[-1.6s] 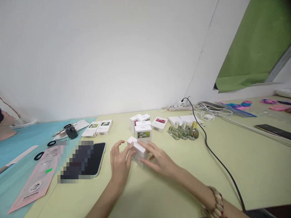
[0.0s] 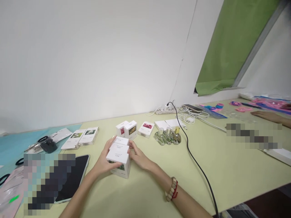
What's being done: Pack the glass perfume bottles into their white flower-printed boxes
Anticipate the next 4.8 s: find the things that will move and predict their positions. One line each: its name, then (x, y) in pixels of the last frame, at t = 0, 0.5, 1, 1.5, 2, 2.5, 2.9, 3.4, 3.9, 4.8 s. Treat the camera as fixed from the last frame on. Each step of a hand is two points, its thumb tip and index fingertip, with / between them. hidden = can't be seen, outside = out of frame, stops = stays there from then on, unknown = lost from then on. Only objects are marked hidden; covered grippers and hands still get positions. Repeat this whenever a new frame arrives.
white box with white flower on dark green print: (118, 162) (118, 161) (99, 154) (94, 156) stops
white box with light green flower print: (120, 149) (119, 148) (121, 156) (123, 156) (124, 161) (124, 164) (122, 171) (127, 173) (125, 171) (131, 175)
white box with yellow flower print: (121, 141) (117, 146) stops
left hand: (120, 162)/(115, 137) (127, 162)/(122, 157) (105, 146)/(101, 145) (125, 164)/(113, 151) (127, 165)/(121, 159) (129, 176)/(128, 154) (128, 182)/(124, 156) (134, 186)/(122, 159) (131, 179)/(118, 159) (134, 180)/(124, 178)
right hand: (127, 151)/(125, 142) (128, 151)/(130, 140) (129, 160)/(128, 147) (128, 155)/(127, 148) (131, 162)/(125, 155) (130, 166)/(122, 158) (131, 168)/(127, 169) (128, 184)/(130, 176) (125, 193)/(123, 188) (133, 182)/(135, 182)

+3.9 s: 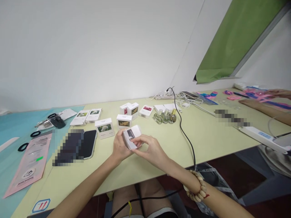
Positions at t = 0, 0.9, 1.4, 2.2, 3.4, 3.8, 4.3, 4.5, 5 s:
white box with light green flower print: (131, 139) (135, 141) (136, 140) (135, 140) (139, 138) (138, 137) (129, 139) (126, 139) (118, 141)
white cardboard inner sleeve: hidden hidden hidden hidden hidden (148, 137) (141, 134) (141, 132) (136, 132)
glass perfume bottle with silver cap: hidden hidden hidden hidden hidden hidden (146, 130) (149, 126) (139, 119)
left hand: (136, 144)/(126, 130) (138, 144)/(132, 142) (140, 146)/(134, 141) (138, 146)/(134, 139) (137, 150)/(136, 130) (137, 146)/(135, 127) (128, 147)/(122, 131) (126, 145)/(121, 130) (142, 139)/(136, 122)
right hand: (134, 150)/(132, 147) (138, 144)/(140, 144) (138, 143)/(138, 144) (136, 143)/(136, 143) (142, 145)/(140, 139) (146, 139)/(142, 133) (144, 130)/(141, 126) (148, 126)/(146, 122) (139, 121)/(136, 114)

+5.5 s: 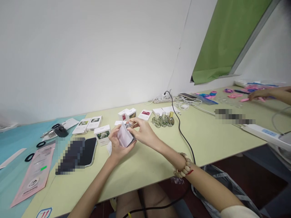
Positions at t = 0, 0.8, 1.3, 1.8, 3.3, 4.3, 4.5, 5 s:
white box with light green flower print: (110, 148) (109, 151) (116, 151) (117, 150) (129, 154) (129, 157) stops
white cardboard inner sleeve: (125, 136) (109, 142) (116, 148) hidden hidden hidden hidden hidden
glass perfume bottle with silver cap: (129, 127) (121, 140) (116, 149) hidden hidden hidden hidden hidden
left hand: (134, 141)/(119, 130) (118, 148)/(110, 132) (115, 155)/(111, 151) (114, 152)/(110, 150) (132, 161)/(117, 150) (129, 160)/(130, 157) (128, 158)/(129, 155) (127, 160)/(126, 155)
right hand: (128, 129)/(126, 124) (114, 140)/(115, 143) (124, 147)/(121, 141) (129, 146)/(121, 148) (138, 159)/(134, 154) (135, 152)/(130, 148) (136, 153)/(130, 151) (137, 158)/(132, 155)

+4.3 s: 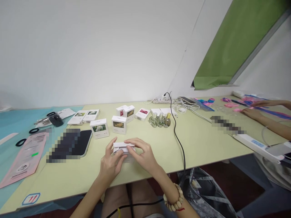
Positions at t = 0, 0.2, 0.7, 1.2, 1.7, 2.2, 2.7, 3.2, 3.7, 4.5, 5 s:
white box with light green flower print: (123, 151) (124, 152) (124, 151) (107, 142) (103, 131) stops
white box with yellow flower print: (119, 125) (119, 125) (119, 125) (119, 125) (123, 128) (124, 129) (124, 131) (126, 134) (120, 133) stops
white box with yellow-green flower print: (78, 117) (78, 117) (78, 117) (78, 117) (78, 117) (78, 117) (78, 117) (78, 117) (78, 117) (86, 117) (83, 117)
left hand: (122, 154)/(123, 152) (121, 153)/(123, 150) (121, 154)/(120, 149) (105, 145)/(104, 137) (99, 133)/(100, 127) (136, 136)/(116, 120) (130, 139)/(123, 122) (132, 140)/(125, 124) (116, 138)/(109, 123) (87, 110)/(80, 105) (108, 146)/(113, 149)
right hand: (129, 147)/(125, 143) (130, 148)/(124, 146) (130, 153)/(125, 150) (125, 131)/(125, 121) (122, 128)/(121, 120) (126, 127)/(125, 127) (128, 133)/(128, 135) (132, 135)/(129, 135) (125, 137)/(125, 130) (122, 139)/(122, 132) (160, 117)/(163, 114)

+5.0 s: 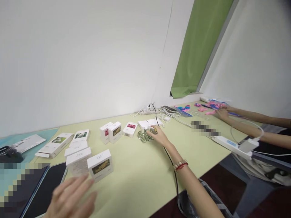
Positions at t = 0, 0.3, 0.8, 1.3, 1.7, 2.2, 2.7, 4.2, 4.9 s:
white box with yellow flower print: (100, 166) (102, 167) (101, 166) (101, 166) (101, 163) (99, 162) (101, 165) (115, 174) (110, 177)
greenish glass perfume bottle with gold cap: (154, 130) (152, 134) (156, 136) (153, 134) stops
left hand: (85, 193)/(92, 197) (102, 176)/(106, 173) (137, 150)/(135, 139) (138, 148)/(136, 138) (113, 162)/(90, 160) (109, 164)/(88, 156) (114, 170)/(93, 162) (120, 188)/(110, 165) (117, 182)/(102, 168)
right hand: (148, 132)/(151, 127) (150, 138)/(150, 131) (154, 144)/(157, 128) (154, 140)/(155, 131) (129, 152)/(124, 147) (102, 167)/(104, 156) (106, 174)/(105, 159) (116, 186)/(116, 180) (115, 179)/(116, 173)

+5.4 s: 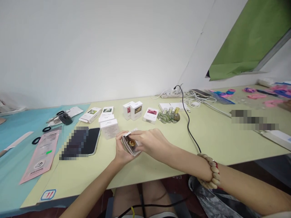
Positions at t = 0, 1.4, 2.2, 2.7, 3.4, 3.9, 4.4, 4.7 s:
white box with yellow flower print: (131, 144) (130, 144) (133, 139) (132, 139) (139, 138) (139, 139) (142, 137) (131, 131)
pink glass perfume bottle with gold cap: (131, 144) hidden (134, 138) (134, 136) (146, 137) (150, 139) (150, 132) (163, 120)
left hand: (140, 150)/(127, 134) (126, 137)/(137, 139) (139, 146)/(129, 129) (137, 143)/(129, 129) (142, 144)/(142, 129) (140, 149)/(143, 131) (144, 144)/(140, 128) (139, 137)/(125, 126)

